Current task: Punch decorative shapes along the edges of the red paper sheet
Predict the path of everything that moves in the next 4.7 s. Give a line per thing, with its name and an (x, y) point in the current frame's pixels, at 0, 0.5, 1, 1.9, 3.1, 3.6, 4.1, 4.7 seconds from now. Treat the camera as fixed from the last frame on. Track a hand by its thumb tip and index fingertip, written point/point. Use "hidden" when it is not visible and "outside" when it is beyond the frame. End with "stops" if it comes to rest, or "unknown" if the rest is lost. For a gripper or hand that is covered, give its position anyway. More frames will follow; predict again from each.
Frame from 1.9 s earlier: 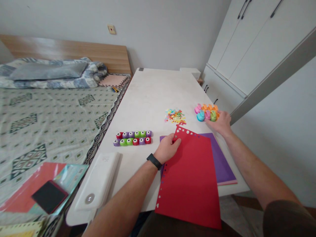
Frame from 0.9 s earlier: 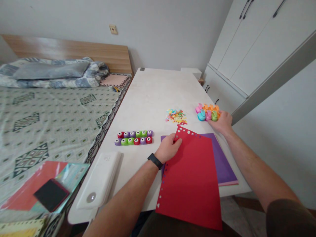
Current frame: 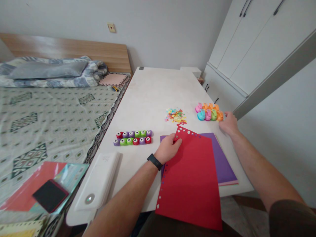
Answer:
small red craft punch: (119, 135) (119, 135) (119, 135) (119, 135) hidden (115, 134) (155, 117) (203, 127)
right hand: (220, 122)/(225, 113) (217, 118)/(221, 115) (217, 119)/(220, 116) (210, 118)/(214, 113) unknown

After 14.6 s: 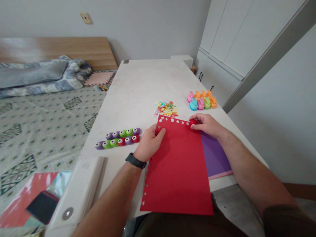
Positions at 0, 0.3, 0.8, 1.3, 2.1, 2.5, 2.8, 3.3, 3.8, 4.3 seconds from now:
red paper sheet: (178, 161) (178, 161) (178, 161) (176, 165) (175, 169) (175, 170) (175, 169) (173, 169) (172, 169) (171, 173)
small red craft punch: (193, 122) (193, 122) (193, 122) (192, 123) (189, 125) (188, 126) (188, 126) (190, 118) (191, 115) (193, 115)
left hand: (168, 130)/(165, 133) (168, 130)/(167, 132) (167, 131)/(164, 130) (179, 127)/(175, 112) (192, 134)/(186, 126) (192, 134)/(186, 126) (189, 134)/(184, 122) (178, 127)/(178, 127) (174, 129)/(175, 127) (173, 130)/(174, 131)
right hand: (191, 128)/(189, 122) (190, 128)/(190, 122) (191, 127)/(190, 121) (190, 128)/(188, 122) (189, 131)/(185, 125) (188, 131)/(185, 126) (187, 131)/(185, 125) (188, 122)/(186, 116) (193, 111)/(189, 117) (195, 108)/(190, 116)

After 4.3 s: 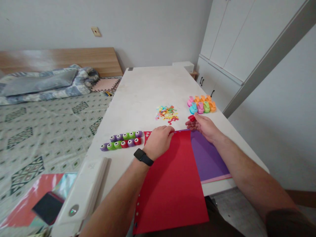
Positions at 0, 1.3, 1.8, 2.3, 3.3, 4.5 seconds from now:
red paper sheet: (171, 175) (172, 179) (172, 179) (172, 181) stops
small red craft punch: (192, 118) (194, 118) (192, 119) (182, 116) hidden (197, 117)
left hand: (173, 133)/(174, 134) (174, 143)/(176, 143) (175, 143)/(176, 144) (176, 144)/(177, 144) (176, 143)/(177, 143) (175, 140)/(176, 141)
right hand: (194, 112)/(190, 120) (198, 111)/(190, 120) (194, 114)/(191, 120) (179, 113)/(183, 116) unknown

